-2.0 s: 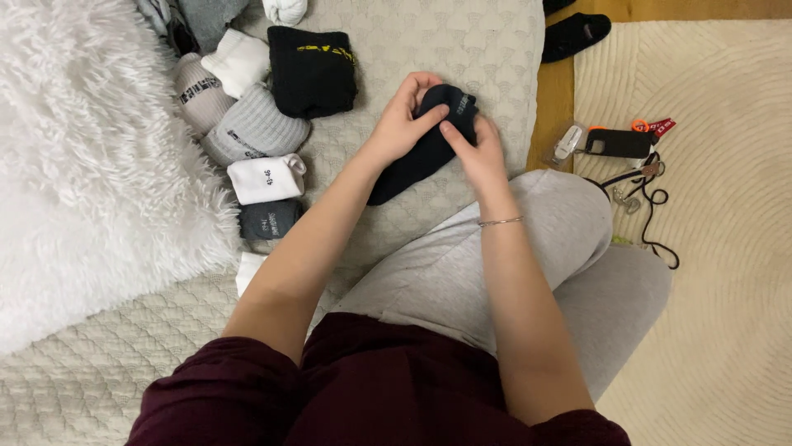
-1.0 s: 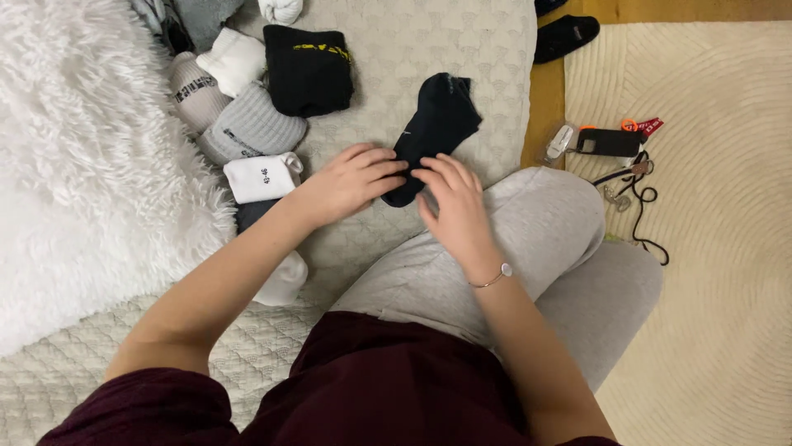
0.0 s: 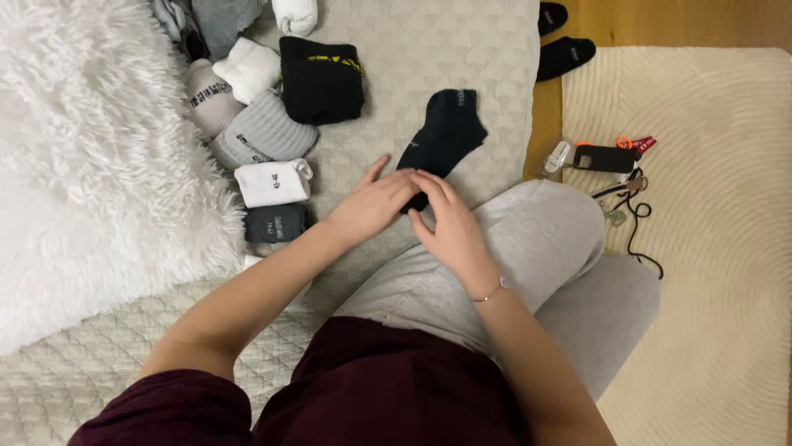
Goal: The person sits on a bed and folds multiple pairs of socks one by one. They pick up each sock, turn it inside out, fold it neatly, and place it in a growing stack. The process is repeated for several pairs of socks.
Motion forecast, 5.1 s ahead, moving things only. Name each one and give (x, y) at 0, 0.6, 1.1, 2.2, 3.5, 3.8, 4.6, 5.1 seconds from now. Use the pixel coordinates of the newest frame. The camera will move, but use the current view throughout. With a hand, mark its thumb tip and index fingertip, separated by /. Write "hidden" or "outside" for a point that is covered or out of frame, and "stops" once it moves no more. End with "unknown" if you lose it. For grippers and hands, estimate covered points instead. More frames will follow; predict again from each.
pair of black ankle socks: (441, 142) (438, 145) (433, 146) (416, 153) (415, 146) (417, 146) (431, 156) (443, 173)
left hand: (406, 203)/(420, 186) (408, 203)/(408, 192) (407, 203)/(407, 192) (398, 173)/(393, 163) (403, 142)/(401, 134) (406, 151)/(401, 134) (414, 155)/(441, 121) (440, 187)/(452, 187)
right hand: (407, 214)/(409, 175) (413, 218)/(414, 192) (412, 218)/(416, 194) (415, 190)/(424, 183) (416, 165)/(427, 155) (419, 160)/(433, 156) (455, 159)/(454, 160) (469, 168)/(458, 167)

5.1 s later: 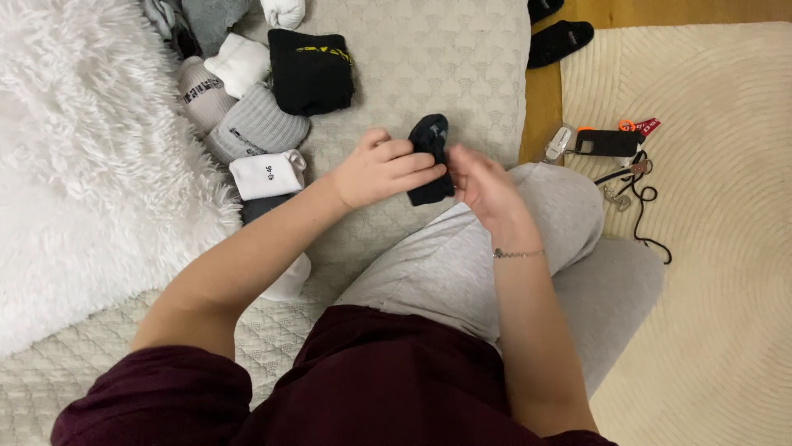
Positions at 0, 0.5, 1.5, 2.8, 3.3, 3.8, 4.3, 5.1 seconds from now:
pair of black ankle socks: (429, 155) (448, 145) (452, 147) (406, 158) (433, 176) (436, 252) (476, 247) (456, 305)
left hand: (426, 167)/(438, 168) (411, 169)/(446, 143) (434, 162)/(436, 124) (388, 151)/(397, 160) (409, 164)/(417, 180) (449, 229)/(424, 241) (466, 267)/(464, 221) (444, 318)/(434, 287)
right hand: (456, 149)/(446, 149) (443, 162)/(447, 154) (447, 166)/(452, 167) (449, 164)/(440, 165) (484, 150)/(465, 151) (459, 222)/(464, 225) (511, 286)/(536, 289) (465, 309)/(498, 298)

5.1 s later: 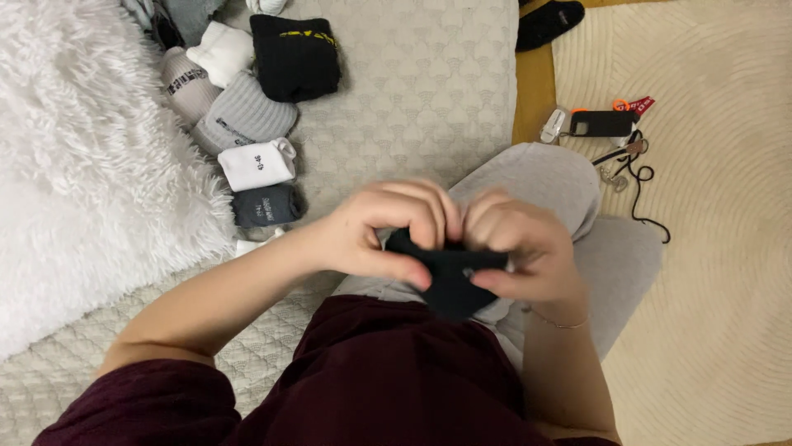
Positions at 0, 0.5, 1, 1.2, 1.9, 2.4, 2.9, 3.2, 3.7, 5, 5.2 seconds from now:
pair of black ankle socks: (449, 275) (437, 296) (431, 296) (443, 280) (431, 232) (480, 255) (496, 233) (477, 231) (474, 204) (477, 193) (469, 185)
left hand: (436, 286)/(426, 257) (382, 314)/(382, 283) (385, 384)/(346, 304) (422, 340)/(393, 300) (474, 310)/(458, 309) (468, 285)/(439, 244) (472, 261)/(467, 235) (477, 214)/(467, 186) (463, 172)/(462, 172) (458, 154)/(466, 159) (444, 148)/(446, 155)
right hand: (459, 280)/(492, 267) (463, 311)/(482, 287) (423, 366)/(498, 346) (422, 331)/(468, 319) (432, 295)/(422, 282) (454, 294)/(488, 280) (481, 251)/(500, 230) (483, 213)/(487, 194) (506, 172)/(503, 173) (500, 169)/(503, 161) (498, 166)/(499, 162)

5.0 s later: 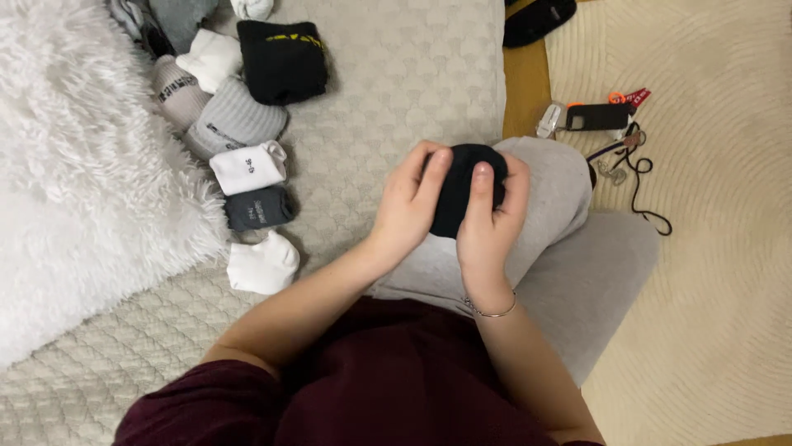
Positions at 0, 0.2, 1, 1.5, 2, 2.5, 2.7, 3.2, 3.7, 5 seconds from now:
pair of black ankle socks: (460, 188) (453, 179) (374, 205) (245, 225) (221, 280) (228, 266) (230, 256) (210, 244) stops
gray ankle socks: (181, 19) (181, 19) (181, 19) (181, 19) (181, 19) (181, 19) (181, 19) (181, 19) (181, 19) (359, 92)
plain white folded socks: (264, 263) (264, 263) (264, 263) (264, 263) (264, 263) (265, 240) (260, 229) (244, 217) stops
left hand: (442, 151)/(452, 156) (429, 146)/(432, 152) (402, 175)/(386, 168) (255, 234)/(254, 205) (235, 276)/(236, 264) (243, 264)/(222, 251) (234, 256)/(211, 250) (224, 190)/(181, 159) (253, 41)/(251, 20) (338, 102)/(336, 83)
right hand: (484, 164)/(488, 156) (483, 161)/(484, 157) (405, 204)/(416, 185) (308, 230)/(313, 203) (275, 268)/(291, 250) (282, 268)/(285, 235) (286, 256)/(291, 222) (335, 188)/(332, 184) (331, 175)/(325, 176) (369, 96)/(380, 52)

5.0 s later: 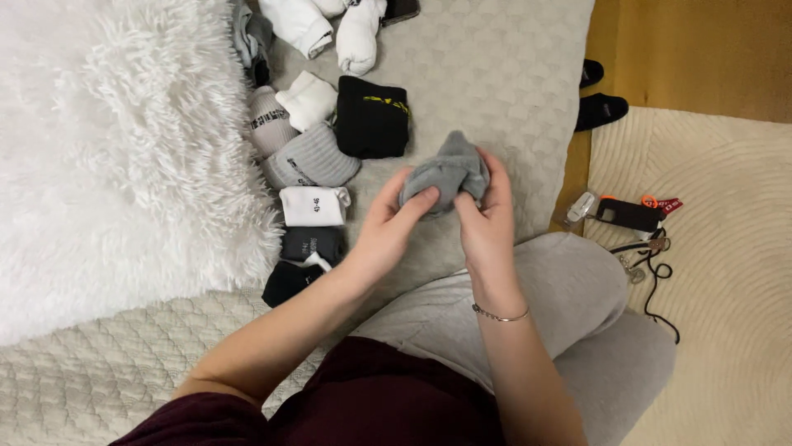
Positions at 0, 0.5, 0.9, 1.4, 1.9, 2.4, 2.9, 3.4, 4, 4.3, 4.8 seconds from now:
gray ankle socks: (445, 177) (447, 207) (451, 205) (447, 207) (448, 210) (447, 209) (455, 226) (445, 201) (436, 201) (439, 250) (446, 221)
left hand: (434, 191)/(433, 171) (421, 167)/(424, 169) (423, 161)/(428, 165) (423, 154)/(426, 160) (424, 157)/(427, 162) (425, 156)/(428, 159) (440, 180)/(440, 182) (447, 193)/(429, 163) (437, 212)/(433, 172) (420, 233)/(437, 205) (402, 171)/(403, 148)
right hand: (457, 187)/(477, 151) (474, 222)/(473, 213) (477, 228)/(473, 214) (475, 230)/(468, 209) (481, 230)/(471, 203) (480, 233)/(468, 204) (503, 224)/(472, 200) (465, 230)/(481, 197) (467, 240)/(528, 188) (439, 276)/(457, 227) (484, 235)/(484, 214)

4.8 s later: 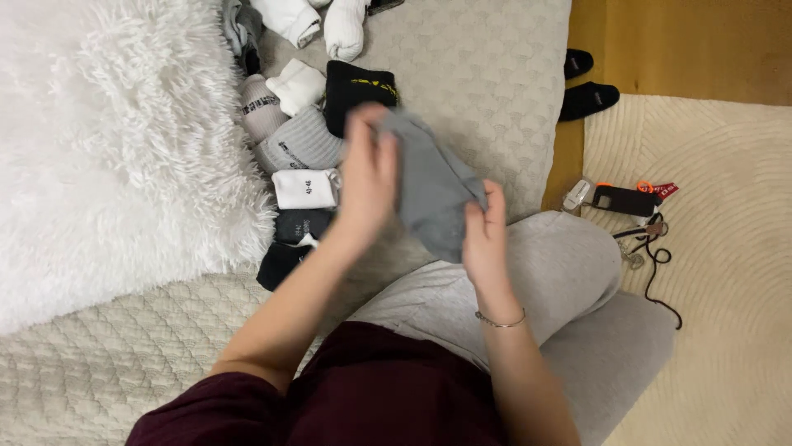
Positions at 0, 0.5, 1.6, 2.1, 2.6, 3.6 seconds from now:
gray ankle socks: (431, 186) (429, 178) (433, 168) (435, 166) (436, 178) (432, 94)
left hand: (385, 137)/(385, 114) (422, 120)/(419, 99) (420, 87)/(424, 83) (418, 85)/(424, 83) (435, 111)/(433, 109) (436, 64)/(429, 53)
right hand: (471, 205)/(470, 184) (456, 210)/(463, 194) (456, 216)/(455, 202) (456, 215)/(454, 207) (456, 221)/(454, 217) (461, 225)/(465, 202)

